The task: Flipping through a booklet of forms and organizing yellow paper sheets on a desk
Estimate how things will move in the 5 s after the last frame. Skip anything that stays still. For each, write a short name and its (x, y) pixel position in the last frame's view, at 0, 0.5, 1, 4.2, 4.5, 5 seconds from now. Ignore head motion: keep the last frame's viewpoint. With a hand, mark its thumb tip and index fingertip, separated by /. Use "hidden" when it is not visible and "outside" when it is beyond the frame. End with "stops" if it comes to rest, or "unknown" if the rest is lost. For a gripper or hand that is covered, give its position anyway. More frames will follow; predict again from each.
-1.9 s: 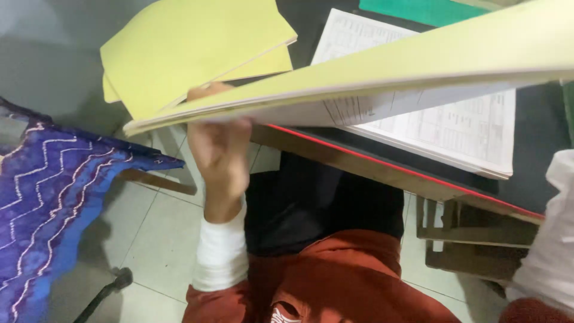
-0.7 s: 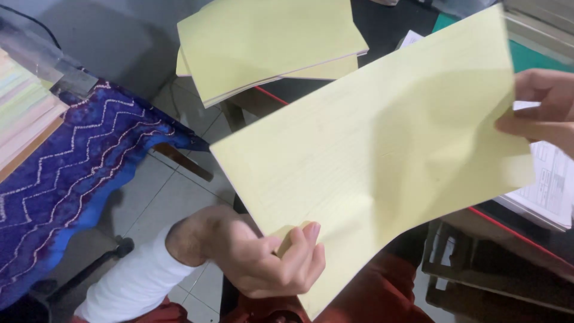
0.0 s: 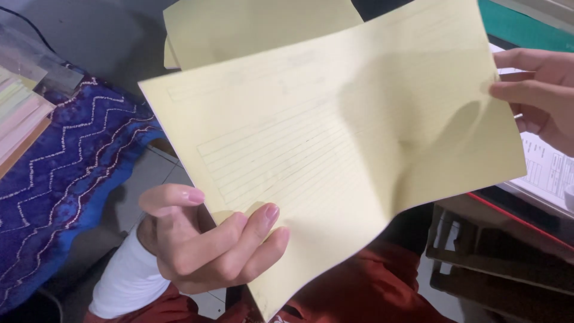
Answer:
yellow-backed bundle of forms: (345, 144) (353, 91) (328, 29) (265, 29) (261, 26) (258, 21)
left hand: (264, 223)/(283, 228) (225, 201)/(215, 130) (152, 6)/outside (147, 25)/(140, 22) (169, 18)/(158, 15) (168, 15)/(158, 10)
right hand: (489, 90)/(470, 69) (514, 62)/(507, 72) (501, 16)/(500, 29) (312, 59)/(298, 11) (319, 67)/(305, 24) (326, 66)/(309, 28)

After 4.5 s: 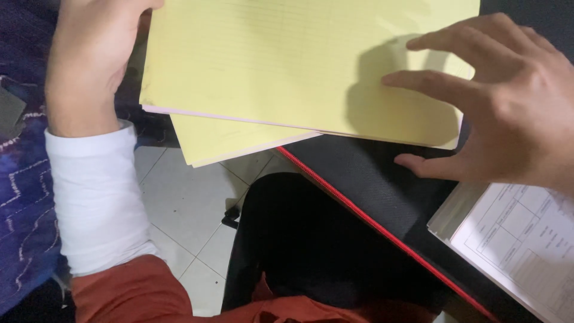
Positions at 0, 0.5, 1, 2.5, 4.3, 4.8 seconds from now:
yellow-backed bundle of forms: (309, 54) (307, 46) (309, 48) (388, 95) stops
left hand: (157, 5)/(136, 2) (154, 4)/outside (165, 7)/outside outside unknown
right hand: (394, 150)/(390, 77) (406, 149)/(395, 86) (403, 142)/(397, 89) outside outside outside

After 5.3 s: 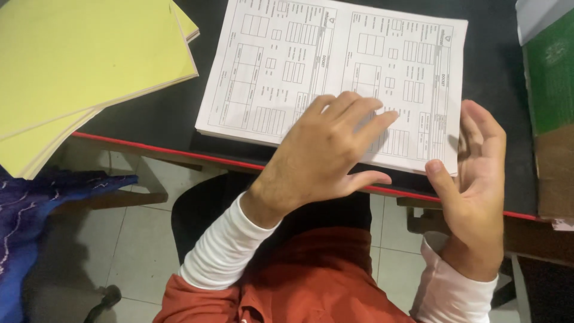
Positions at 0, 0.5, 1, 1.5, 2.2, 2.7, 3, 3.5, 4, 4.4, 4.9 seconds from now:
left hand: (388, 179)/(388, 116) (393, 150)/(386, 122) (375, 118)/(377, 114) (367, 112)/(369, 73) (370, 112)/(340, 72) (366, 125)/(386, 101) (380, 169)/(388, 113) (370, 125)/(366, 125) (350, 112)/(384, 98) (357, 124)/(389, 110) (386, 148)/(394, 114)
right hand: (434, 161)/(472, 105) (483, 160)/(497, 109) (499, 133)/(493, 96) (468, 136)/(484, 87) (454, 136)/(486, 95) (459, 149)/(487, 94) (454, 148)/(488, 96) (459, 149)/(488, 94) (456, 146)/(489, 93) (463, 156)/(489, 92) (460, 149)/(494, 91)

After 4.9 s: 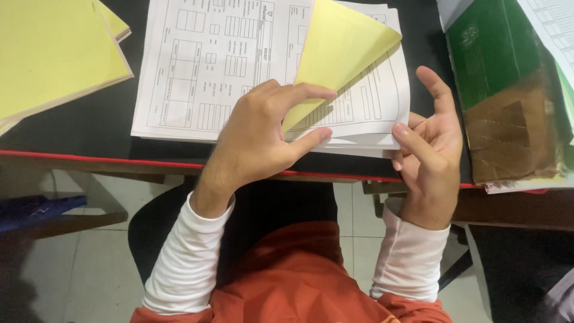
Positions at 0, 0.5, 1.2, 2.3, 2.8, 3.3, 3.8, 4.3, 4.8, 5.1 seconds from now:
left hand: (330, 131)/(333, 98) (317, 111)/(308, 120) (319, 106)/(305, 119) (305, 102)/(310, 94) (296, 98)/(311, 86) (298, 95)/(307, 86) (330, 142)/(311, 100) (319, 125)/(315, 103) (319, 116)/(322, 96) (330, 133)/(320, 100)
right hand: (396, 125)/(420, 70) (397, 115)/(388, 104) (392, 117)/(386, 109) (399, 114)/(395, 126) (391, 117)/(383, 108) (396, 115)/(385, 111) (387, 105)/(384, 105) (393, 101)/(395, 128) (392, 111)/(392, 123) (387, 104)/(397, 130)

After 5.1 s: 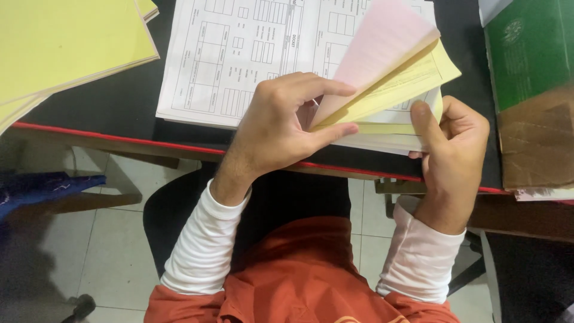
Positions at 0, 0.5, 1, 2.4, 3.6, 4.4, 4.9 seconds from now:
left hand: (357, 130)/(350, 95) (346, 111)/(339, 112) (357, 131)/(358, 93) (363, 127)/(363, 82) (349, 91)/(335, 105) (328, 94)/(367, 74) (359, 121)/(363, 82)
right hand: (418, 104)/(426, 132) (422, 107)/(421, 129) (418, 102)/(423, 130) (418, 111)/(444, 79) (431, 103)/(426, 130) (420, 118)/(440, 73) (420, 107)/(430, 82)

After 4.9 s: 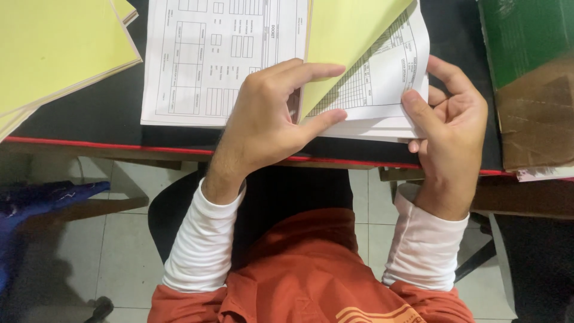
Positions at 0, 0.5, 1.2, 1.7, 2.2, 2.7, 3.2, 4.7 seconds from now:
left hand: (342, 112)/(342, 71) (346, 122)/(341, 75) (336, 93)/(326, 93) (315, 88)/(338, 36) (349, 116)/(348, 74) (348, 121)/(345, 75) (350, 113)/(343, 81) (309, 86)/(334, 33)
right hand: (407, 92)/(417, 65) (414, 84)/(417, 116) (428, 83)/(410, 108) (413, 111)/(406, 67) (406, 96)/(430, 51) (416, 102)/(429, 56) (413, 89)/(434, 55) (412, 90)/(411, 113)

